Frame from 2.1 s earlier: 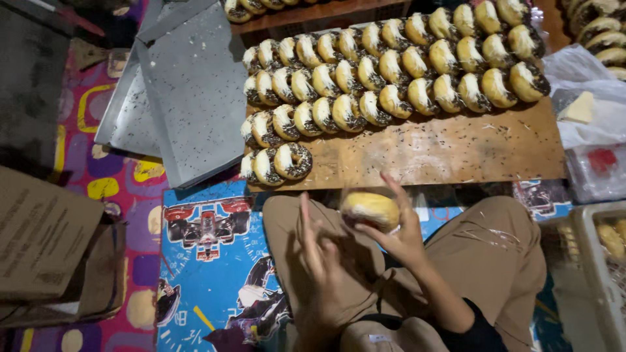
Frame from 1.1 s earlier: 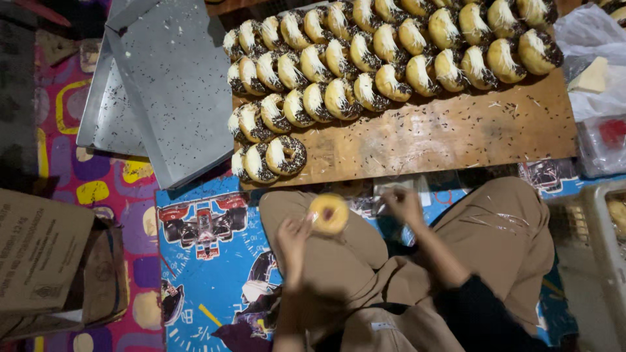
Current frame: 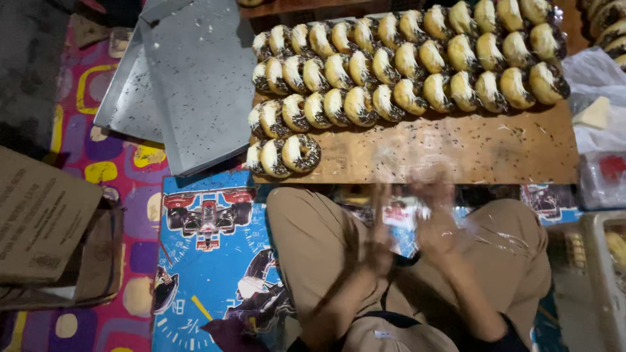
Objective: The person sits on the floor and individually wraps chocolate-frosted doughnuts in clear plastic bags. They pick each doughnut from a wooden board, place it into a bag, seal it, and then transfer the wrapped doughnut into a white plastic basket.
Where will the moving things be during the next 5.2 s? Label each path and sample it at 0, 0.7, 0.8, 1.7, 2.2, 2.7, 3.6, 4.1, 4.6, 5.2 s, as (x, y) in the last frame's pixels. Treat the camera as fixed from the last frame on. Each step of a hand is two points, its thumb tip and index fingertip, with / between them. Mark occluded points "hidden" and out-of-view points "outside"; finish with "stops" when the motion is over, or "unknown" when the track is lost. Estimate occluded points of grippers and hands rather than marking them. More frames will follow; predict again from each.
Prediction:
chocolate and cheese doughnut: (300, 154) (338, 149) (349, 148) (390, 155) (361, 161) (367, 170) (349, 184) (400, 271) (394, 279) (386, 278)
clear plastic bag with red logo: (416, 186) (246, 217) (250, 218) (253, 228) (269, 226) (298, 204) (349, 183) (401, 266) (398, 274) (390, 274)
left hand: (384, 234)/(380, 193) (226, 216)/(229, 209) (228, 215)/(229, 208) (233, 224)/(237, 216) (250, 223)/(253, 214) (270, 198)/(289, 187) (337, 193)/(351, 170) (395, 238)/(399, 231) (385, 254)/(377, 255) (378, 252)/(373, 254)
right hand: (410, 207)/(423, 172) (355, 163)/(382, 114) (363, 167)/(386, 122) (383, 179)/(416, 160) (385, 182)/(379, 147) (380, 183)/(357, 138) (366, 225)/(405, 177) (393, 224)/(394, 208) (387, 248)/(388, 237) (391, 257)/(389, 238)

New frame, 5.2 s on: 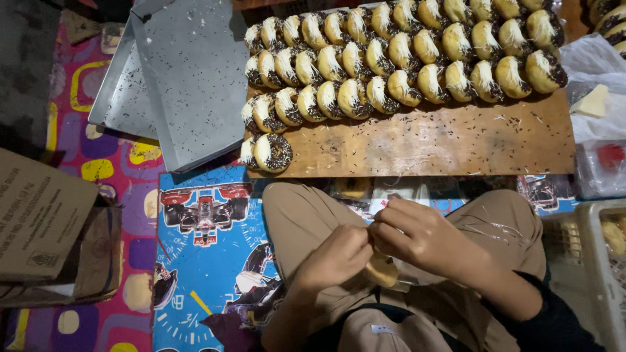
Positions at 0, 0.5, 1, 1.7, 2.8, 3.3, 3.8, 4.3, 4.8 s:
chocolate and cheese doughnut: (381, 270) (373, 252) (371, 260) hidden (353, 259) (321, 217) (350, 191) stops
clear plastic bag with red logo: (385, 266) (384, 244) (380, 258) hidden (353, 261) (321, 217) (350, 191) stops
left hand: (374, 244)/(369, 246) (370, 221)/(379, 214) (367, 234)/(368, 228) (365, 225)/(370, 221) (338, 219)/(345, 221) (298, 232)/(299, 236) (340, 187)/(330, 184) (364, 203)/(359, 186) (445, 235)/(453, 221)
right hand: (386, 248)/(384, 230) (431, 237)/(431, 226) (392, 233)/(389, 219) (373, 231)/(369, 207) (367, 240)/(367, 222) (350, 223)/(350, 233) (398, 181)/(404, 179) (407, 181)/(406, 177) (431, 222)/(430, 199)

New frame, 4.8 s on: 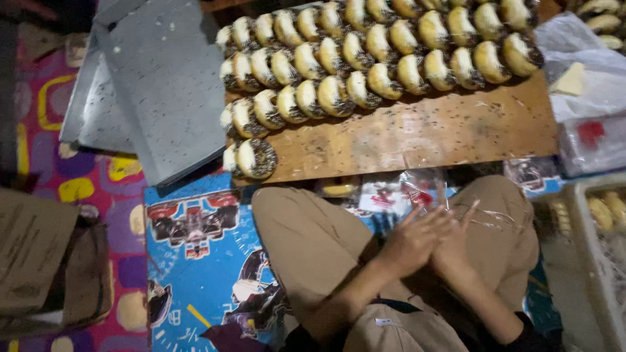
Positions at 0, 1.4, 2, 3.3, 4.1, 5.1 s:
chocolate and cheese doughnut: (256, 158) (340, 144) (325, 211) (380, 276) (314, 217) (307, 232)
clear plastic bag with red logo: (423, 194) (278, 203) (314, 208) (379, 272) (314, 218) (307, 232)
left hand: (434, 235)/(440, 220) (252, 202)/(263, 195) (292, 210)/(290, 178) (361, 243)/(362, 245) (292, 223)/(291, 196) (282, 255)/(285, 256)
right hand: (419, 222)/(416, 200) (327, 158)/(360, 122) (321, 230)/(372, 182) (368, 248)/(350, 232) (455, 214)/(474, 189) (334, 236)/(334, 245)

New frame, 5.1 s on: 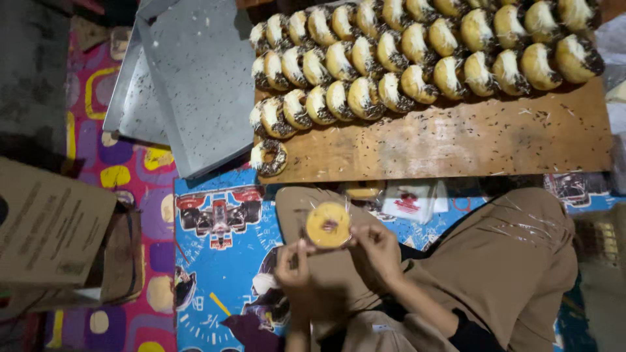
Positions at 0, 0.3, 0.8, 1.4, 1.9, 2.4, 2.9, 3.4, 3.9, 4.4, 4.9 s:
chocolate and cheese doughnut: hidden hidden hidden hidden (540, 298) (584, 303) outside hidden hidden hidden hidden
chocolate and cheese doughnut: (363, 192) (363, 192) hidden hidden (521, 311) (561, 321) outside hidden hidden hidden hidden
chocolate and cheese doughnut: (329, 225) (350, 215) (370, 184) (375, 188) (522, 330) (560, 341) outside hidden hidden hidden hidden
wrapped doughnut: hidden hidden hidden hidden (551, 278) (601, 287) outside hidden hidden hidden hidden
clear plastic bag with red logo: hidden hidden hidden hidden (540, 298) (584, 303) outside hidden hidden hidden hidden
clear plastic bag with red logo: (363, 192) (363, 192) hidden hidden (521, 311) (561, 321) outside hidden hidden hidden hidden
clear plastic bag with red logo: (329, 226) (350, 216) (370, 184) (375, 188) (522, 330) (560, 341) outside hidden hidden hidden hidden
clear plastic bag with red logo: hidden hidden hidden hidden hidden hidden hidden hidden hidden (443, 203) (234, 238)
left hand: (302, 248)/(305, 248) (331, 223)/(329, 224) (360, 180)/(344, 168) (368, 167)/(365, 167) (500, 341)/(527, 245) outside/(623, 314) (478, 228)/(488, 198) (374, 243)/(360, 218) (380, 223)/(380, 214) (453, 259)/(463, 239) (215, 238)/(224, 233)
right hand: (356, 232)/(356, 240) (364, 219)/(373, 204) (376, 175)/(388, 169) (385, 181)/(383, 179) (508, 331)/(590, 285) (532, 339)/(576, 296) outside (419, 203)/(422, 199) (402, 190)/(409, 159) (417, 221)/(433, 187) (266, 184)/(291, 150)

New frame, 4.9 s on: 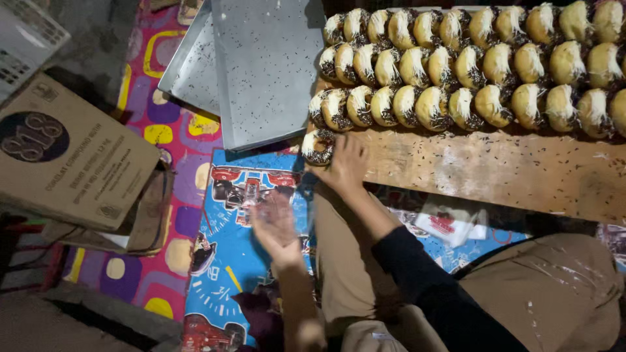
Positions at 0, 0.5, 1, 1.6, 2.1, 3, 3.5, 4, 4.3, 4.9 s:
chocolate and cheese doughnut: (319, 147) (425, 145) (435, 211) (438, 207) (419, 213) (420, 215) (411, 201) (462, 289) (450, 285) (436, 217)
clear plastic bag with red logo: (269, 213) (302, 200) (358, 180) (374, 192) (375, 197) (423, 217) (423, 206) (470, 288) (460, 291) (439, 219)
left hand: (252, 210)/(260, 206) (275, 191)/(290, 182) (330, 175)/(347, 164) (355, 192)/(365, 168) (352, 195)/(361, 165) (405, 260)/(431, 190) (408, 198)/(422, 185) (450, 254)/(459, 252) (447, 262)/(441, 259) (423, 256)/(402, 212)
right hand: (308, 167)/(342, 138) (431, 175)/(477, 139) (421, 227)/(491, 190) (423, 226)/(494, 181) (412, 230)/(475, 187) (428, 250)/(505, 218) (443, 254)/(445, 253) (467, 258)/(474, 236) (462, 265)/(461, 248) (411, 235)/(448, 193)

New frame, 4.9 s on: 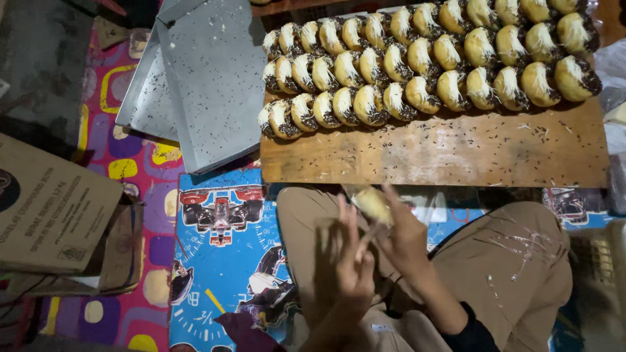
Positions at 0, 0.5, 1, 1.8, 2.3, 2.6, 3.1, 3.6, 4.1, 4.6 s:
chocolate and cheese doughnut: (373, 206) (351, 240) (339, 231) (376, 189) hidden hidden hidden hidden hidden hidden
chocolate and cheese doughnut: (577, 78) (577, 78) (577, 78) (577, 78) (577, 78) (608, 75) (561, 146) (439, 202) (429, 196) (411, 193)
clear plastic bag with red logo: (372, 207) (351, 240) (339, 232) (376, 189) hidden hidden hidden hidden hidden hidden
clear plastic bag with red logo: hidden hidden hidden (422, 203) (402, 168) (373, 182) (374, 170) (392, 179) (388, 185) (405, 188)
left hand: (357, 241)/(339, 205) (320, 205)/(324, 209) (321, 228)/(316, 232) (434, 209)/(438, 209) (386, 144)/(387, 142) (356, 161)/(364, 150) (354, 150)/(368, 141) (356, 167)/(376, 142) (375, 187)/(373, 139) (398, 192)/(418, 139)
right hand: (362, 229)/(385, 184) (371, 202)/(367, 206) (388, 219)/(385, 228) (435, 234)/(429, 219) (470, 187)/(472, 170) (577, 79)/outside (526, 157)/(624, 144) (430, 228)/(519, 195) (425, 220)/(509, 182) (405, 222)/(507, 178)

